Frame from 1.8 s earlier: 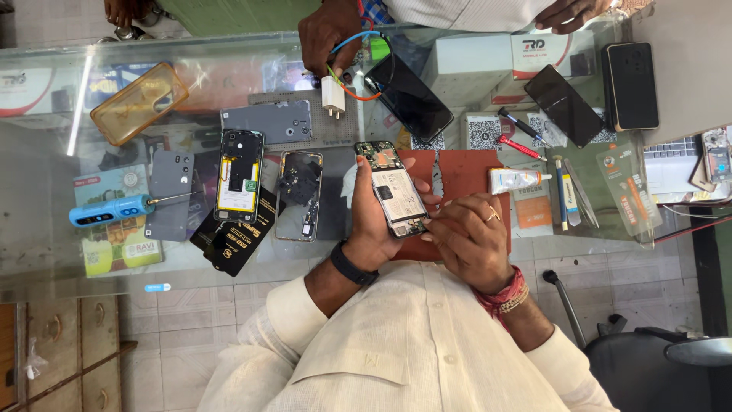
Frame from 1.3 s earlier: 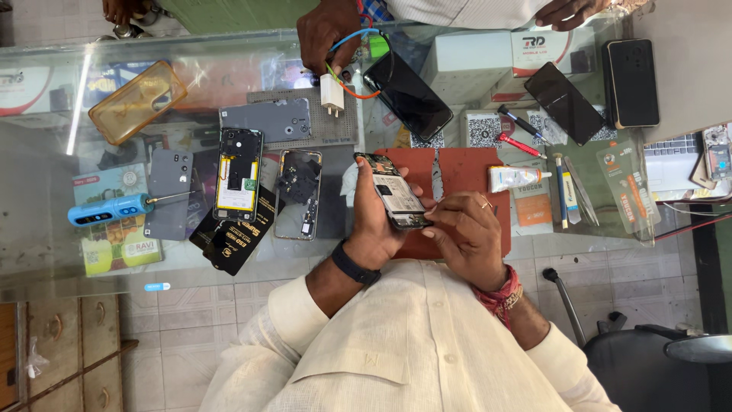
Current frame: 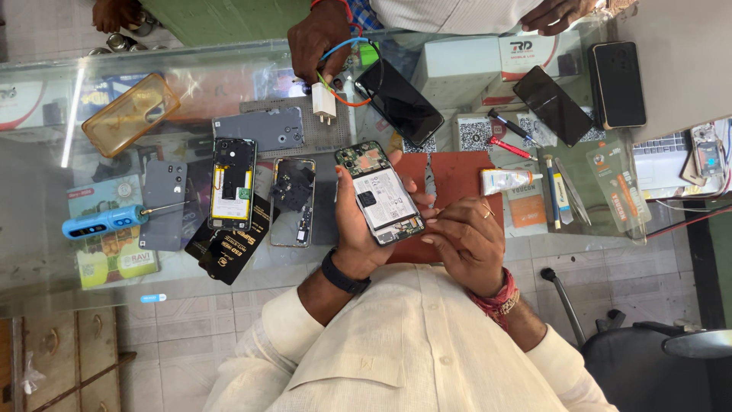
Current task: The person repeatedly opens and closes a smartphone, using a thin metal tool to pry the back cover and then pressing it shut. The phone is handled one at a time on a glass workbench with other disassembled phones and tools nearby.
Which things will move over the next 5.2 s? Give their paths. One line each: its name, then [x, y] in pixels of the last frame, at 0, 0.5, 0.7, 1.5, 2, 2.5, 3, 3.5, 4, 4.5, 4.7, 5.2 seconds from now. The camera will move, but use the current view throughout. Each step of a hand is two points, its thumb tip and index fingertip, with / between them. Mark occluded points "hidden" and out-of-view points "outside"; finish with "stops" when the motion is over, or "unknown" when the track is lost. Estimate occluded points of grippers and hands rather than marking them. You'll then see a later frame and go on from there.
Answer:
smartphone with exposed back and printed screen film: [380, 192] [388, 202] [391, 203] [394, 201] [399, 206] [408, 212] [409, 213] [407, 212] [395, 192] [405, 203] [404, 207] [408, 214]
left hand: [333, 170]/[397, 154] [348, 172]/[409, 174] [353, 171]/[413, 174] [361, 168]/[421, 171] [362, 175]/[431, 171] [378, 188]/[432, 177] [385, 191]/[438, 180] [381, 193]/[431, 174] [370, 172]/[410, 158] [398, 183]/[398, 178] [393, 187]/[395, 183] [404, 193]/[406, 188]
right hand: [421, 235]/[433, 223] [419, 240]/[427, 225] [421, 245]/[429, 229] [425, 241]/[424, 242] [429, 229]/[438, 199] [432, 210]/[432, 194] [432, 210]/[431, 193] [430, 210]/[425, 190] [404, 238]/[415, 202] [425, 226]/[429, 217] [418, 229]/[422, 219] [429, 216]/[425, 214]

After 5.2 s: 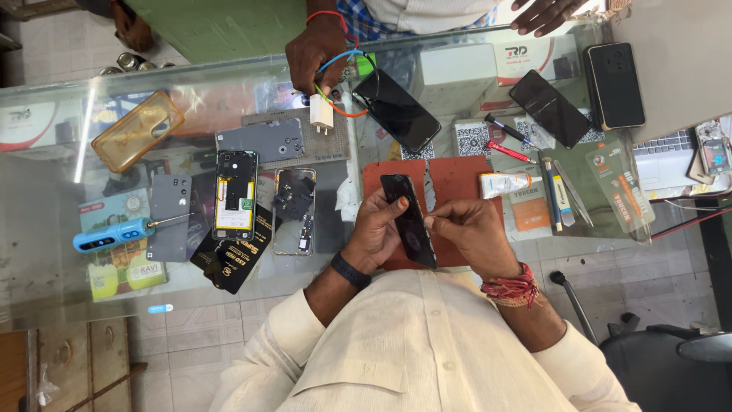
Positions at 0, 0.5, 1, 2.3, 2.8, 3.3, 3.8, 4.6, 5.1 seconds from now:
left hand: [405, 199]/[406, 194] [404, 201]/[404, 195] [403, 200]/[403, 194] [402, 200]/[404, 195] [407, 197]/[406, 192] [420, 192]/[420, 190] stops
right hand: [430, 221]/[426, 220] [429, 222]/[426, 222] [427, 222]/[424, 222] [426, 221]/[424, 222] [433, 218]/[428, 218] [444, 216]/[441, 215] stops

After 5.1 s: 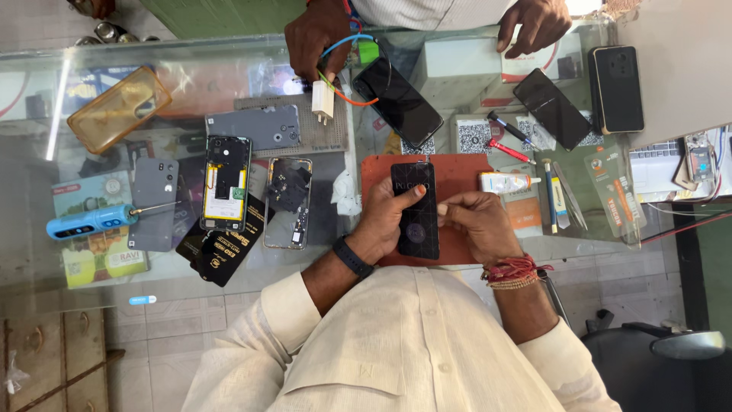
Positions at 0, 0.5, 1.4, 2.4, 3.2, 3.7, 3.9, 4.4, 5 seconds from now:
smartphone with exposed back and printed screen film: [415, 209] [417, 209] [411, 188] [418, 182] [417, 180] [419, 190] [417, 188] [422, 172] [419, 177]
left hand: [422, 187]/[420, 185] [424, 185]/[423, 182] [416, 165]/[411, 154] [400, 173]/[417, 159] [411, 198]/[410, 189] [410, 195]/[409, 191] [411, 194]/[407, 190] [419, 214]/[412, 181] [412, 215]/[408, 184]
right hand: [442, 208]/[438, 208] [445, 207]/[440, 206] [425, 213]/[430, 205] [432, 210]/[436, 200] [437, 208]/[431, 201] [437, 207]/[435, 210] [435, 207]/[432, 207] [427, 217]/[428, 200] [426, 222]/[430, 203]

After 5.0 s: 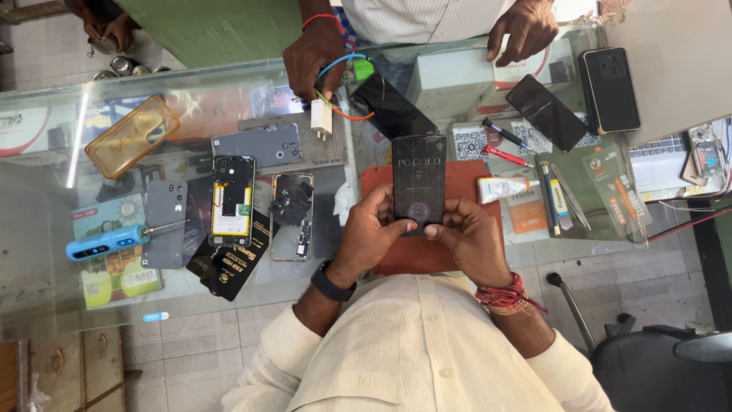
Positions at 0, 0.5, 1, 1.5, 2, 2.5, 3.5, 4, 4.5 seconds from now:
smartphone with exposed back and printed screen film: [419, 185] [416, 189] [411, 189] [350, 200] [335, 199] [342, 198] [367, 234] [395, 247] [398, 244]
white and orange glue tube: [504, 188] [504, 188] [504, 188] [504, 188] [504, 188] [504, 188] [503, 188] [502, 170] [509, 183]
left hand: [414, 223]/[408, 193] [413, 225]/[407, 197] [411, 222]/[403, 197] [315, 190]/[367, 163] [290, 192]/[358, 156] [297, 188]/[368, 158] [326, 219]/[389, 203] [351, 245]/[409, 210] [355, 252]/[402, 202]
right hand: [428, 229]/[432, 211] [425, 232]/[427, 213] [421, 231]/[425, 213] [407, 236]/[422, 234] [430, 193]/[445, 166] [470, 197]/[473, 191] [505, 195]/[497, 173] [497, 177]/[504, 156] [465, 280]/[467, 254]

